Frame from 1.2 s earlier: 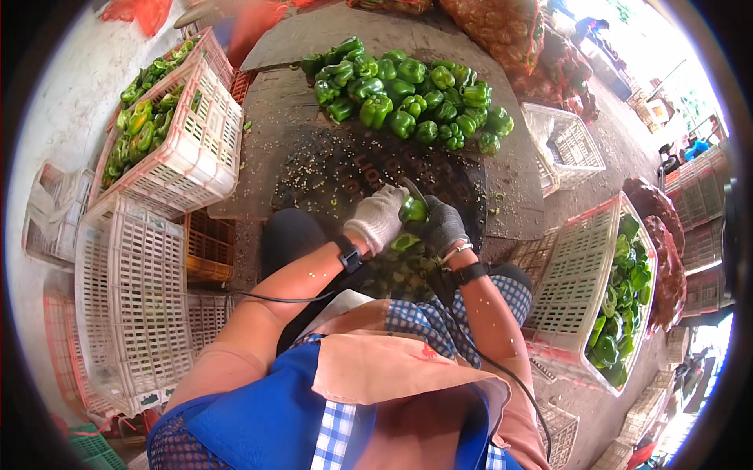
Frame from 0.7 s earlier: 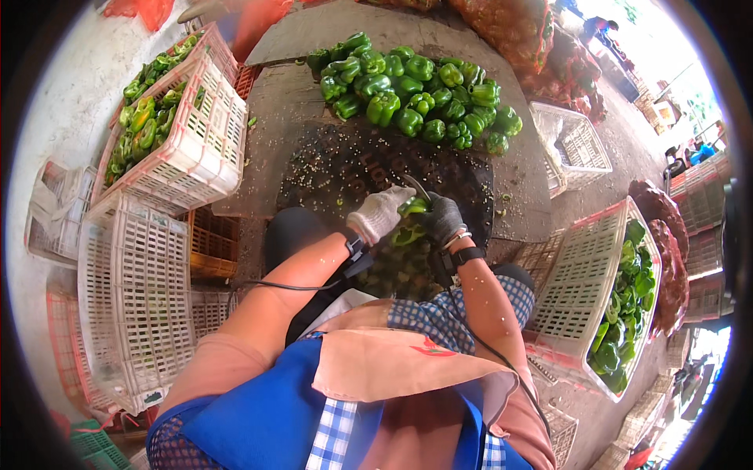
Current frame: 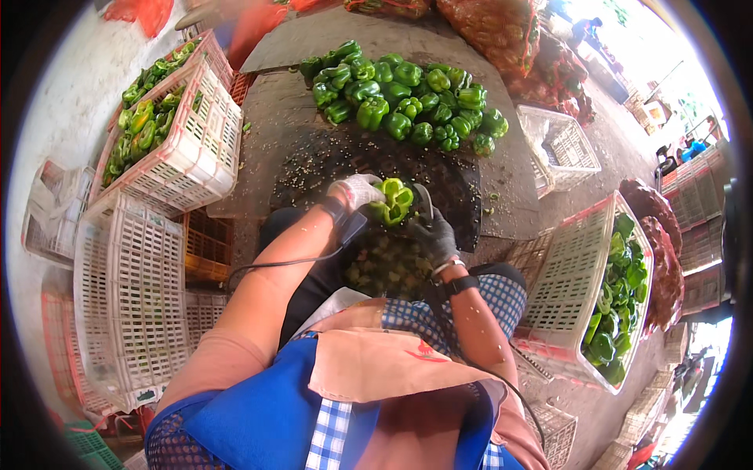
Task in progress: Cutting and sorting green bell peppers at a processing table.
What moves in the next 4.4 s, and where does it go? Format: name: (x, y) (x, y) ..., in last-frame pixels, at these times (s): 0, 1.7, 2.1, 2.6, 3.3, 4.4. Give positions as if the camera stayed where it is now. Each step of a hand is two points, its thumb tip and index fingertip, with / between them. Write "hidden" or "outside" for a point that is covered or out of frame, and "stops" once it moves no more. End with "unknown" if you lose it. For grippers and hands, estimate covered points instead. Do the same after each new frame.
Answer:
large green bell pepper: (393, 201) (378, 178) (397, 191) (393, 205) (417, 206) (342, 192)
left hand: (382, 200)/(381, 188) (376, 168)/(370, 164) (393, 211)/(389, 162) (383, 197)/(384, 177) (400, 220)/(403, 179) (349, 199)/(344, 183)
right hand: (407, 224)/(414, 207) (392, 210)/(393, 210) (406, 199)/(409, 202) (409, 209)/(408, 205) (410, 212)/(408, 203) (412, 226)/(413, 220)

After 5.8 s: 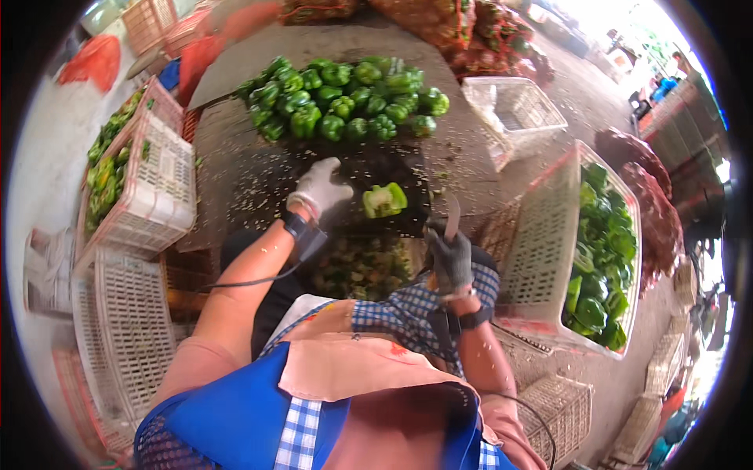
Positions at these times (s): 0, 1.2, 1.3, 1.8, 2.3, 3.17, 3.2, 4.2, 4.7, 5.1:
curved knife: (452, 221) (367, 202) (371, 202) hidden hidden (414, 219) (407, 218) hidden hidden hidden
large green bell pepper: (384, 201) (356, 220) (355, 222) (327, 218) hidden hidden hidden hidden hidden hidden
small green bell pepper: (421, 126) (421, 126) (421, 126) (421, 126) (421, 126) (358, 172) (349, 179) (337, 188) stops
left hand: (349, 191)/(336, 160) (365, 217)/(364, 206) (364, 217)/(364, 207) (323, 191)/(337, 188) (577, 174)/(563, 138) (366, 183)/(361, 151) (360, 190)/(353, 157) (340, 197)/(324, 177) (345, 204)/(332, 176) (343, 204)/(331, 176)
right hand: (426, 229)/(425, 223) (360, 225)/(366, 212) (360, 223)/(365, 212) (384, 223)/(387, 221) (393, 244)/(395, 237) (400, 240)/(403, 230) (395, 240)/(398, 230) (346, 203)/(355, 204) stops

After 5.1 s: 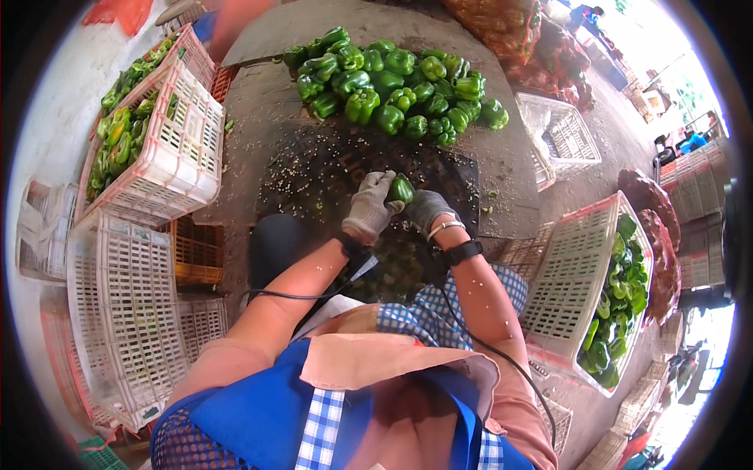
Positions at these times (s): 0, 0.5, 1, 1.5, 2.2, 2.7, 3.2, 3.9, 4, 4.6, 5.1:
small green bell pepper: (401, 189) (403, 189) (399, 189) (405, 192) (401, 193) (399, 193) (392, 185) (406, 201) (412, 202) (412, 215) (408, 224)
left hand: (399, 204)/(392, 172) (397, 205)/(390, 173) (396, 203)/(391, 173) (408, 206)/(401, 177) (403, 201)/(394, 177) (401, 200)/(393, 176) (389, 182)/(381, 169) (398, 204)/(400, 183) (399, 201)/(402, 184) (415, 222)/(415, 189) (406, 230)/(408, 213)
right hand: (406, 205)/(410, 206) (406, 206)/(410, 207) (407, 210)/(413, 211) (403, 220)/(407, 220) (394, 218)/(397, 219) (395, 211)/(397, 213) (399, 220)/(399, 219) (399, 214)/(416, 176) (399, 215)/(414, 175) (403, 228)/(417, 193) (409, 235)/(411, 214)

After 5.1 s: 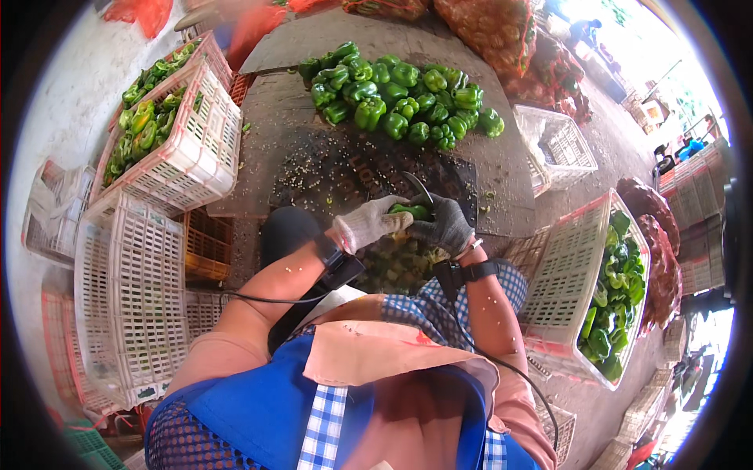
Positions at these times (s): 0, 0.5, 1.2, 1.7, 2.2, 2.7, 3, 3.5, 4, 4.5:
curved knife: (421, 190) (427, 181) (415, 214) (426, 218) (416, 218) (399, 204) (414, 209) (409, 205) (408, 206) (414, 201)
small green bell pepper: (409, 213) (386, 204) (397, 230) (403, 234) (398, 233) (381, 217) (393, 219) (392, 219) (398, 221) (391, 214)
left hand: (408, 220)/(410, 207) (382, 199)/(392, 185) (406, 238)/(407, 221) (413, 241)/(412, 225) (409, 238)/(407, 225) (397, 219)/(400, 214) (406, 225)/(406, 215) (406, 223)/(405, 214) (413, 226)/(412, 216) (405, 218)/(408, 215)
right hand: (411, 225)/(413, 207) (417, 201)/(416, 195) (394, 237)/(397, 228) (404, 235)/(404, 229) (393, 241)/(397, 231) (401, 212)/(396, 210) (398, 231)/(403, 220) (393, 231)/(397, 219) (397, 223)/(398, 212) (398, 227)/(401, 221)

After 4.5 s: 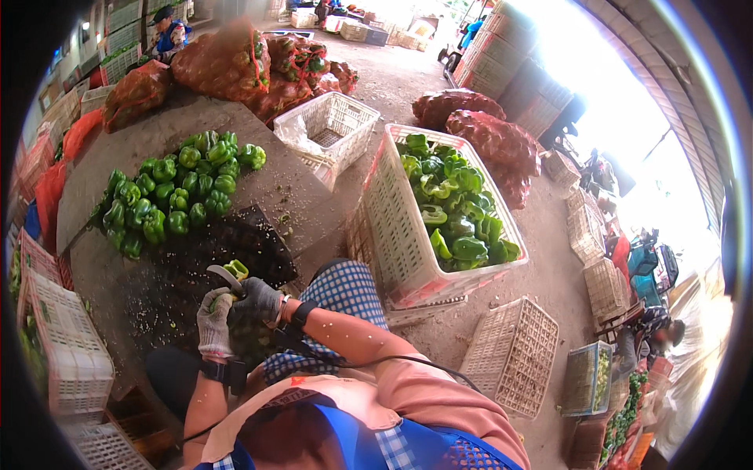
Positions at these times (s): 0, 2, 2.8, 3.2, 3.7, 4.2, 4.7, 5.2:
curved knife: (226, 277) (214, 266) (245, 292) (280, 262) (256, 271) (235, 286) (239, 276) (243, 265)
small green bell pepper: (215, 303) (191, 319) hidden hidden hidden hidden hidden hidden
lobed green bell pepper: (218, 203) (218, 203) (218, 203) (221, 205) (218, 291) (216, 285) (216, 283) (202, 281)
left hand: (226, 298)/(228, 293) (193, 311)/(186, 300) (149, 251)/(145, 234) (223, 214)/(220, 196) (222, 298)/(208, 276) (215, 289)/(202, 274) (222, 291)/(202, 275) (208, 286)/(193, 273)
right hand: (230, 307)/(231, 300) (219, 299)/(219, 294) (255, 317)/(258, 312) (274, 286)/(273, 279) (259, 294)/(257, 288) (242, 303)/(241, 297) (232, 298)/(238, 297) (236, 292)/(236, 285)

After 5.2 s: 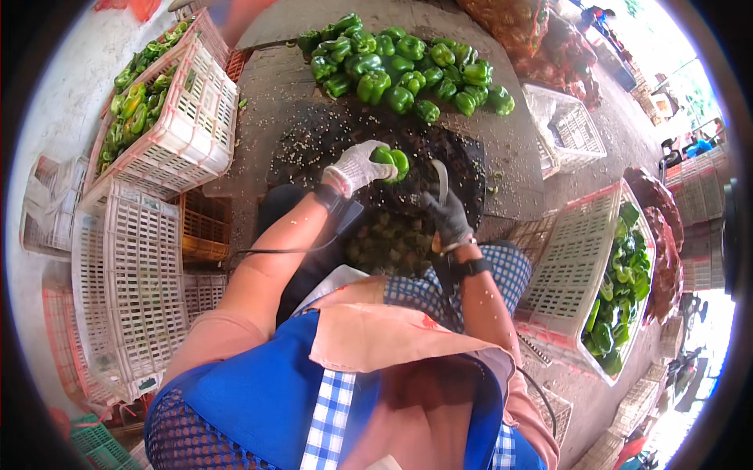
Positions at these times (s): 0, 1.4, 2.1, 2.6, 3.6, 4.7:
curved knife: (441, 182) (462, 180) (440, 188) (434, 178) hidden (431, 180)
lobed green bell pepper: (391, 163) (434, 192) (409, 203) (393, 188) (341, 167) (394, 179)
left hand: (395, 172)/(386, 150) (437, 196)/(444, 179) (414, 205)/(420, 197) (396, 202)/(397, 176) (343, 166)/(339, 147) (400, 193)/(388, 150)
right hand: (416, 199)/(418, 192) (432, 197)/(435, 189) (415, 212)/(413, 206) (411, 197)/(410, 196) (391, 185)/(392, 169) (410, 188)/(417, 190)

